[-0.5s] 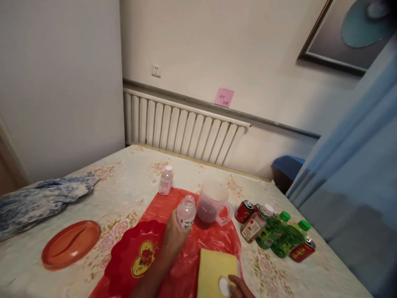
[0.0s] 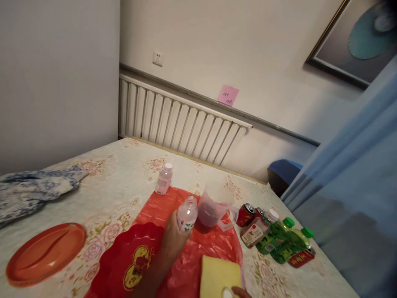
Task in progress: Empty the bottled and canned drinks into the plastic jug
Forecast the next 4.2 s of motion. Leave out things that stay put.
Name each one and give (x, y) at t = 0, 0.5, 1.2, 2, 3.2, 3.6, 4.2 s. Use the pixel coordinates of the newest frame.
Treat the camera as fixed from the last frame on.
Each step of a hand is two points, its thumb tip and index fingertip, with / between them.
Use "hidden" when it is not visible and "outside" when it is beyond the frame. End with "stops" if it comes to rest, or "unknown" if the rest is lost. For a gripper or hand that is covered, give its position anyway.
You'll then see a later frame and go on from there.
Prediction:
translucent plastic jug: (214, 206) (214, 206) (218, 205) (229, 219) stops
left hand: (187, 229)/(181, 210) (186, 231)/(180, 214) (185, 233)/(180, 216) (186, 234)/(182, 218) stops

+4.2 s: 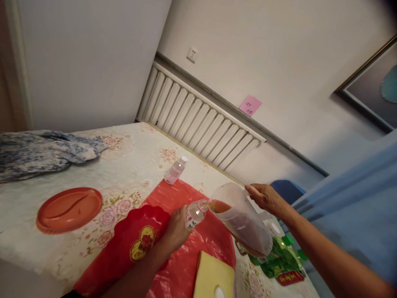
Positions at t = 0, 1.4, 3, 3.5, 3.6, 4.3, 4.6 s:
clear bottle with leaf-print label: (195, 214) (196, 214) (196, 214) (194, 215) (194, 216) (195, 215) (202, 225)
white bottle cap: (219, 292) (219, 292) (219, 292) (219, 292) (219, 292) (221, 297) (224, 277)
translucent plastic jug: (241, 220) (242, 219) hidden (218, 203) (218, 203) stops
left hand: (192, 226)/(190, 211) (192, 226)/(191, 211) (191, 226)/(191, 211) (191, 227)/(191, 210) (191, 227)/(191, 209) (191, 227)/(191, 211) (199, 239)/(200, 220)

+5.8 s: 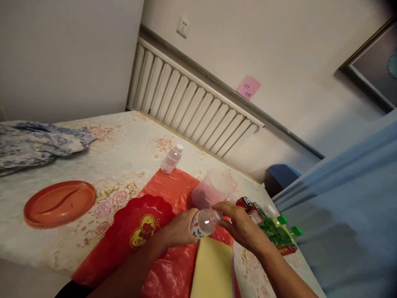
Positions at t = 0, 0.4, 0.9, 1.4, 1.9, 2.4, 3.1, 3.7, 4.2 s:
clear bottle with leaf-print label: (203, 223) (203, 223) (205, 222) (211, 226) (253, 239) (301, 285) (312, 278) (306, 268) (301, 265)
white bottle cap: (220, 215) (218, 215) (217, 214) (223, 215) (277, 232) (333, 282) (339, 275) (326, 261) (320, 259)
left hand: (200, 237)/(201, 220) (201, 236)/(201, 220) (201, 239)/(203, 219) (200, 247)/(212, 219) (194, 240)/(201, 223) unknown
right hand: (218, 220)/(209, 210) (215, 219)/(205, 209) (207, 235)/(210, 214) (206, 236)/(212, 219) (256, 241)/(260, 233) (306, 281)/(309, 283) (313, 274)/(316, 273) (305, 264)/(309, 261) (288, 272)/(291, 270)

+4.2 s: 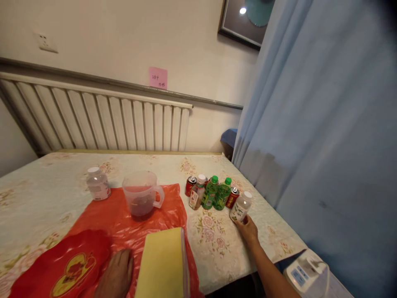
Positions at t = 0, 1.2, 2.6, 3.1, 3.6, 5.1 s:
clear bottle with pink and white label: (98, 185) (98, 185) (98, 185) (98, 185) (98, 185) (138, 221)
white bottle cap: (94, 170) (94, 170) (94, 170) (94, 170) (94, 170) (82, 218)
left hand: (131, 259)/(133, 257) (127, 263)/(132, 264) (122, 253)/(127, 248) (104, 230)/(108, 228) (91, 234)/(92, 232) (98, 246)/(104, 222)
right hand: (235, 218)/(240, 215) (234, 236)/(235, 230) unknown

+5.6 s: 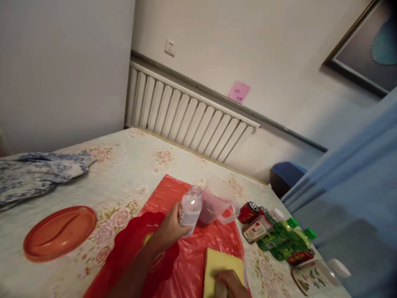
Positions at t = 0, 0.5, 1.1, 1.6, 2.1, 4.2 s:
translucent plastic jug: (215, 201) (215, 201) (210, 201) (226, 196) (239, 210) (240, 204)
white bottle cap: (223, 257) (225, 291) stops

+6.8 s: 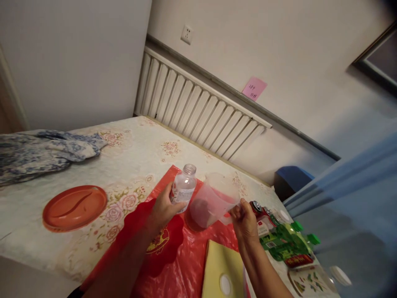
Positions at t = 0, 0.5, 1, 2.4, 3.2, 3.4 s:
clear bottle with pink and white label: (184, 189) (179, 188) (177, 218) outside outside outside
white bottle cap: (225, 285) (225, 285) (225, 285) outside outside outside
left hand: (184, 202)/(182, 184) (180, 201)/(176, 183) (184, 237)/(173, 210) outside outside outside

